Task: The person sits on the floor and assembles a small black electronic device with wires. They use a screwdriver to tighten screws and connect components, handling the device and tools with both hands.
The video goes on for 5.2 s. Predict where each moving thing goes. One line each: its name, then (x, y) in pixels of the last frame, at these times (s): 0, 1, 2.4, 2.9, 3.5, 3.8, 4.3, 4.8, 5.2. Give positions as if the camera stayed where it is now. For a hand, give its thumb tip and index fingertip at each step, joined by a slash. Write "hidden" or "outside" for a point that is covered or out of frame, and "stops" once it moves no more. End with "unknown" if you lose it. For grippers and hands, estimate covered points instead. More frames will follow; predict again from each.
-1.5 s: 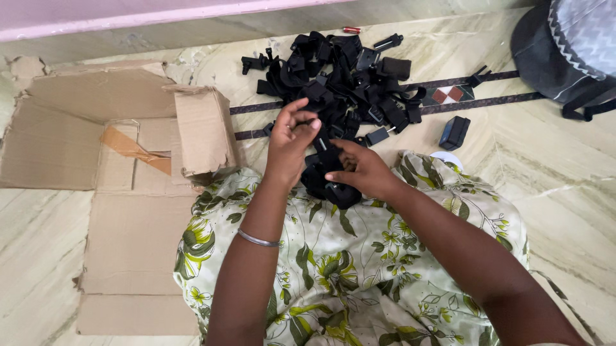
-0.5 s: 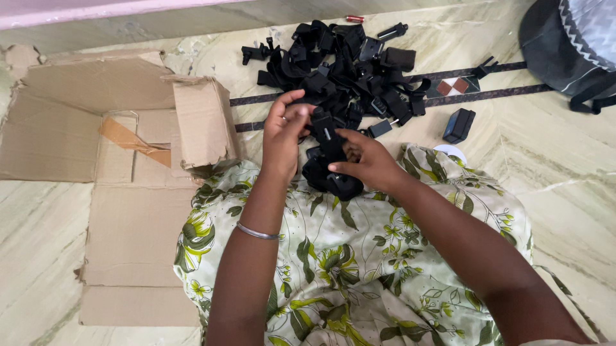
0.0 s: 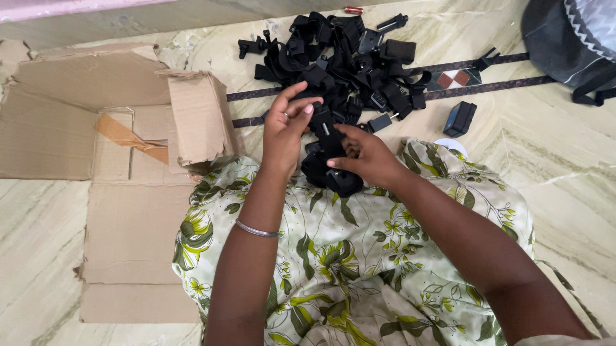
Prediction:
black clamp mount with strap: (330, 157) (330, 159) (331, 158) (331, 157) (341, 155) (346, 151) (345, 164) (349, 168) (350, 162)
left hand: (311, 109)/(305, 84) (318, 111)/(310, 94) (313, 111)/(310, 90) (320, 114)/(311, 92) (310, 119)/(314, 105) (357, 145)/(341, 119) (372, 177)/(358, 155) (373, 175)/(358, 162) (376, 171)/(360, 159)
right hand: (331, 166)/(332, 129) (330, 169)/(329, 132) (332, 168)/(332, 131) (332, 167)/(334, 129) (339, 166)/(343, 128) (349, 141)/(352, 112) (372, 112)/(374, 114) (373, 118)/(374, 91) (384, 117)/(378, 98)

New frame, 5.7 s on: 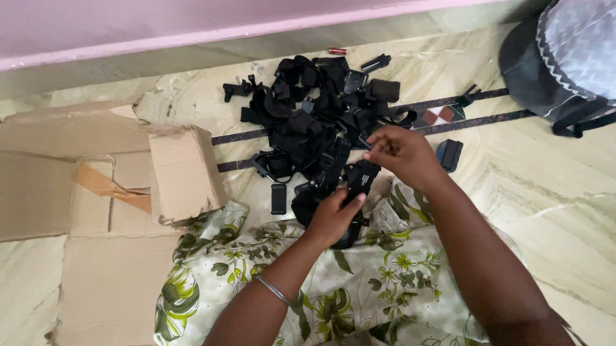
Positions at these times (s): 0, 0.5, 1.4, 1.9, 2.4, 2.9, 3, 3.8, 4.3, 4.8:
black clamp mount with strap: (346, 204) (342, 204) (342, 205) (340, 207) (342, 205) (346, 208) (344, 207) (346, 210) (343, 224) (366, 218)
left hand: (363, 195)/(357, 199) (354, 190)/(355, 203) (357, 191)/(351, 205) (357, 193)/(348, 206) (364, 206)/(351, 200) (368, 209)/(352, 199) (367, 209)/(350, 198) (361, 204)/(348, 195) (343, 276)/(312, 234) outside
right hand: (367, 158)/(370, 146) (365, 160)/(366, 145) (363, 166)/(370, 145) (363, 166)/(371, 145) (362, 159)/(370, 147) (363, 165)/(361, 148) (364, 163)/(356, 146) (362, 164)/(359, 137) (346, 222)/(337, 196) (370, 213)/(364, 186)

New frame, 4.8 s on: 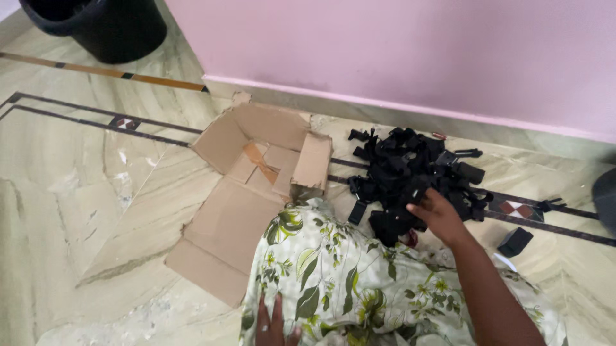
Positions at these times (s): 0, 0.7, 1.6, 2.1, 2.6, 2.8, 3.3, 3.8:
black clamp mount with strap: (404, 211) (401, 225) (395, 213) stops
left hand: (295, 313)/(272, 285) (406, 182)/(398, 177) (393, 173)/(402, 171) (393, 174)/(397, 167) (393, 173)/(393, 160) (398, 176)/(396, 160) (400, 176)/(396, 156) (396, 172)/(394, 157)
right hand: (408, 207)/(409, 190) (406, 219)/(409, 213) (398, 215)/(399, 209) (398, 215)/(399, 209) (395, 213)/(397, 206) stops

